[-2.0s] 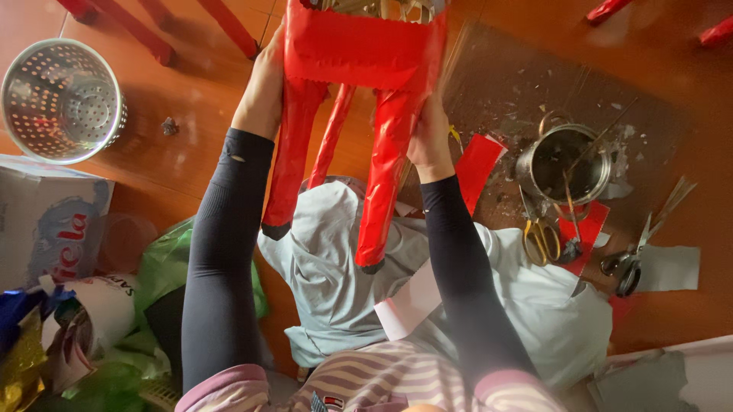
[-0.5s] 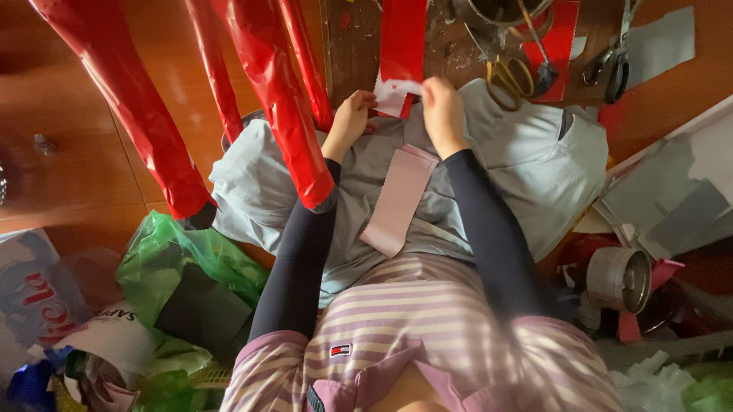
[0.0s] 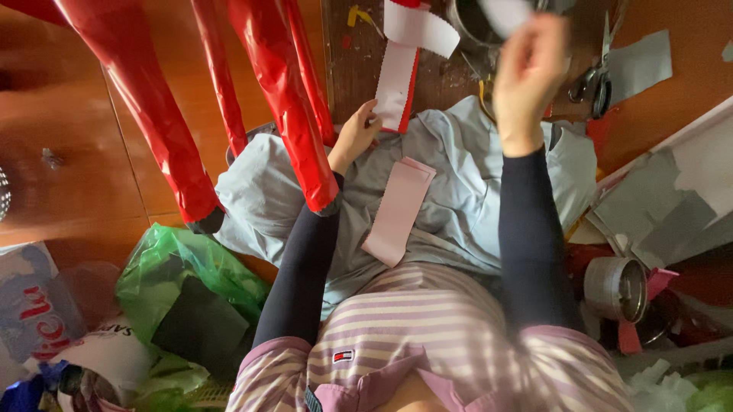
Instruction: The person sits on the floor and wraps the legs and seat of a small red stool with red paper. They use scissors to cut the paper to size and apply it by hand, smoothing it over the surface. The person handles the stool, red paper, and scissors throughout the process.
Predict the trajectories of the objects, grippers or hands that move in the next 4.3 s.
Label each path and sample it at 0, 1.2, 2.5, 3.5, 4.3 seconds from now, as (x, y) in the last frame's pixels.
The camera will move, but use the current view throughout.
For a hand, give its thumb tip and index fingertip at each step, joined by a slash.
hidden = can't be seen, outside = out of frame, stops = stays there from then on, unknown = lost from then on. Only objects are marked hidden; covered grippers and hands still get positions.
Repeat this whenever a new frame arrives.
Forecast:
thin wooden glue brush: hidden (459, 44) (404, 171) (379, 82) (498, 18)
red paper strip with white back: (395, 82) (362, 99) (358, 92) (358, 102) (362, 152)
left hand: (381, 121)/(373, 96) (360, 123)/(365, 126) (355, 118)/(363, 112) (351, 117)/(361, 112) (346, 147)/(354, 148)
right hand: (513, 38)/(515, 40) (460, 102)/(453, 98) (424, 205)/(418, 193) (394, 120)/(387, 103) (426, 146)/(416, 117)

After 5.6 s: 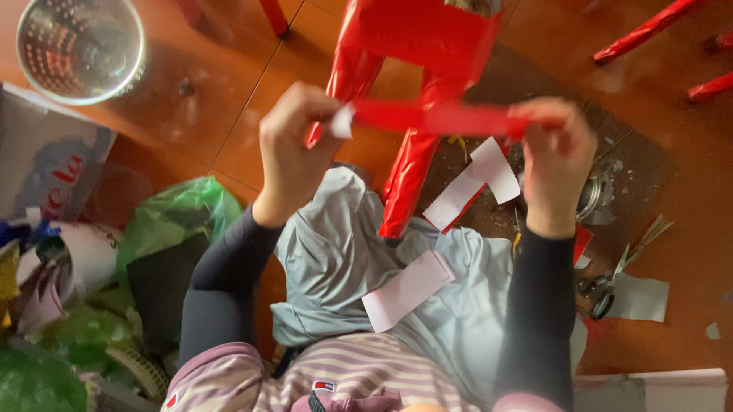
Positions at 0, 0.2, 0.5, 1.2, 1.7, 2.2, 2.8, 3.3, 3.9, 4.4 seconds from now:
red paper-covered stool frame: (415, 40) (415, 40) (415, 40) (415, 30) (420, 20) (419, 37) stops
thin wooden glue brush: (591, 163) (591, 163) (591, 163) (591, 163) (591, 163) (591, 163) (591, 163) (591, 163) (546, 187) (515, 203)
red paper strip with white back: (435, 119) (444, 8) (437, 0) outside outside (419, 13) hidden hidden outside outside
red paper strip with white back: (495, 169) (495, 169) (495, 169) (495, 169) (495, 169) (495, 169) (495, 169) (515, 137) (457, 160) (418, 176)
left hand: (350, 115)/(338, 107) outside outside outside outside outside (398, 183)/(407, 180) (433, 189)/(434, 172) (427, 196)/(433, 191) (427, 189)/(426, 195)
right hand: (528, 121)/(531, 117) (561, 0)/(551, 9) (514, 4)/(516, 21) (504, 24)/outside (502, 30)/outside (489, 56)/(461, 45) (451, 194)/(453, 185) (491, 179)/(505, 166) (539, 205)/(558, 192) (510, 232)/(507, 226)

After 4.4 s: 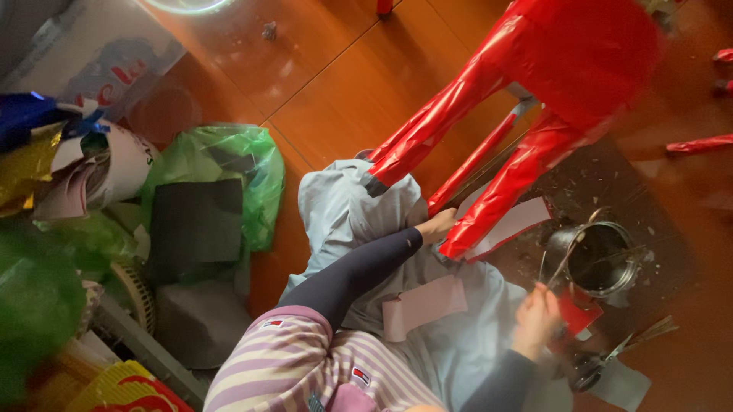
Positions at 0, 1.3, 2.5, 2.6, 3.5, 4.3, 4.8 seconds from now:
red paper-covered stool frame: (573, 63) (573, 63) (573, 63) (573, 63) (573, 63) (573, 63) (550, 75)
thin wooden glue brush: (561, 263) (513, 247) (594, 236) (650, 248) (704, 249) stops
red paper strip with white back: (601, 32) (601, 32) (601, 32) (601, 32) (601, 32) (601, 32) (574, 52)
red paper strip with white back: (472, 204) (544, 197) (546, 212) (542, 214) (728, 341) (639, 46) (636, 20)
left hand: (471, 219)/(466, 225) (469, 214)/(475, 218) (461, 215)/(467, 222) (462, 217)/(466, 222) (480, 273)/(498, 266) outside outside
right hand: (541, 290)/(540, 283) (475, 301)/(478, 287) (544, 259)/(551, 245) (576, 279)/(588, 264) (497, 275)/(505, 260) (691, 86)/(687, 83) (640, 84)/(649, 57)

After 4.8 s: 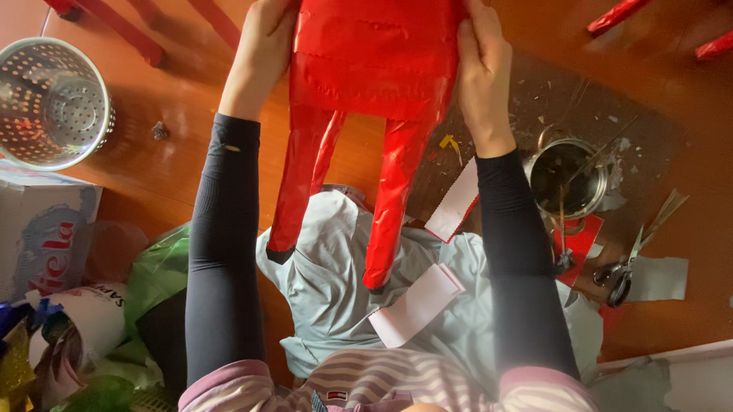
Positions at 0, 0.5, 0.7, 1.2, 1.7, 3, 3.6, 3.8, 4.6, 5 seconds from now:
red paper-covered stool frame: (372, 66) (377, 51) (378, 57) (390, 70) (370, 113) (387, 98) (404, 96) (367, 93) (395, 105) (395, 105)
red paper strip with white back: (374, 40) (380, 26) (381, 25) (392, 33) hidden hidden hidden hidden hidden hidden
red paper strip with white back: (378, 11) outside outside hidden hidden hidden hidden hidden hidden hidden
red paper strip with white back: (456, 200) (456, 200) (456, 200) (456, 200) (456, 200) (456, 200) (456, 200) (456, 200) (456, 200) (545, 171)
left hand: (293, 3)/outside outside outside (331, 192)/(327, 140) (343, 150)/(338, 123) (402, 146)/(399, 137) (399, 147)/(396, 130) (403, 145)/(399, 136) (419, 173)/(412, 173) (444, 190)/(434, 178)
right hand: (469, 25)/outside (474, 35)/(452, 9) (469, 42)/(461, 10) (397, 228)/(398, 162) (390, 166)/(389, 157) (402, 179)/(429, 144) (429, 149)/(428, 118) (444, 142)/(442, 112) (443, 213)/(441, 214) (549, 194)/(557, 176)

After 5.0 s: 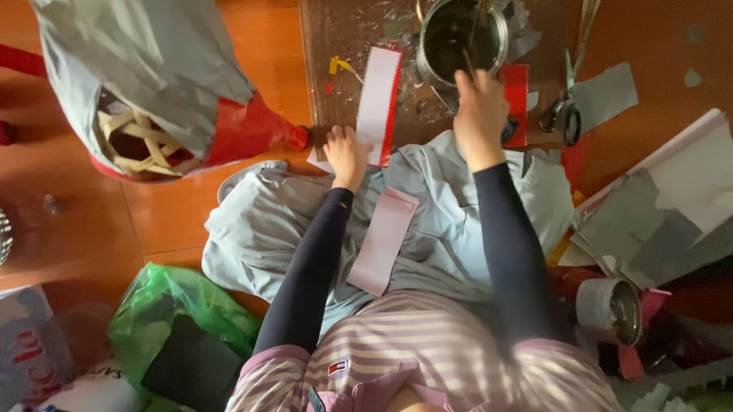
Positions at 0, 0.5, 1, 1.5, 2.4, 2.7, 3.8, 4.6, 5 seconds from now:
red paper-covered stool frame: (160, 97) (160, 97) (160, 97) (160, 97) (160, 97) (160, 97) (160, 97) (160, 97) (180, 103)
thin wooden glue brush: (473, 34) (445, 78) (405, 102) (364, 100) (361, 86) (367, 80) (482, 27) stops
red paper strip with white back: (377, 103) (361, 98) (355, 103) (356, 104) (357, 103) (348, 105) (350, 148) (184, 177) (196, 171)
left hand: (368, 142)/(352, 135) (359, 135)/(357, 127) (356, 136)/(360, 126) (367, 159)/(363, 140) (355, 140)/(366, 135) (347, 146)/(346, 142) (341, 168)/(336, 158) (76, 147)/(86, 138) (88, 136)/(103, 128)
right hand: (458, 101)/(458, 78) (447, 123)/(453, 100) (426, 137)/(418, 127) (394, 141)/(382, 118) (386, 127)/(373, 101) (383, 125)/(373, 94) (373, 158)/(371, 133) (284, 120)/(272, 106) (280, 107)/(273, 92)

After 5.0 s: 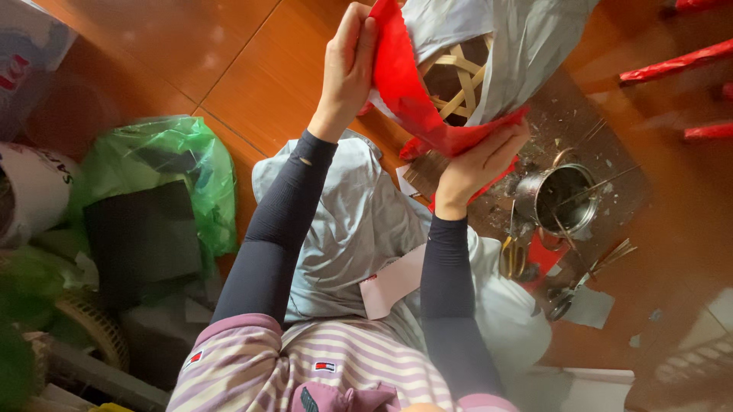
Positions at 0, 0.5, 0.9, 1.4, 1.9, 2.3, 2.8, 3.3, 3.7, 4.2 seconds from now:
red paper-covered stool frame: (475, 69) (468, 69) (484, 70) (451, 71) (470, 77) stops
thin wooden glue brush: (596, 187) (596, 187) (596, 187) hidden hidden hidden (611, 197) (543, 200) (505, 180) (484, 161)
red paper strip with white back: (421, 118) (424, 117) (447, 109) (422, 96) (412, 120) stops
red paper strip with white back: hidden hidden hidden hidden hidden (525, 169) (491, 186) (483, 176) (476, 158) (480, 157)
stack of red paper strips: (487, 181) (487, 181) (487, 181) (487, 181) (487, 181) (637, 215) (546, 205) (536, 182) stops
left hand: (375, 19)/(384, 23) (382, 16)/outside (389, 45)/(404, 5) (358, 14)/outside (443, 161)/(450, 153) (477, 193)/(497, 170) (466, 193)/(469, 180) (460, 182)/(457, 178) (459, 175)/(455, 172) (456, 180)/(461, 183)
right hand: (508, 129)/(506, 113) (489, 121)/(505, 100) (485, 129)/(524, 92) (474, 115)/(497, 82) (464, 206)/(476, 188) (487, 205)/(486, 196) (628, 230)/(641, 215) (541, 238)/(549, 231) (523, 227)/(519, 214) (499, 214)/(504, 189)

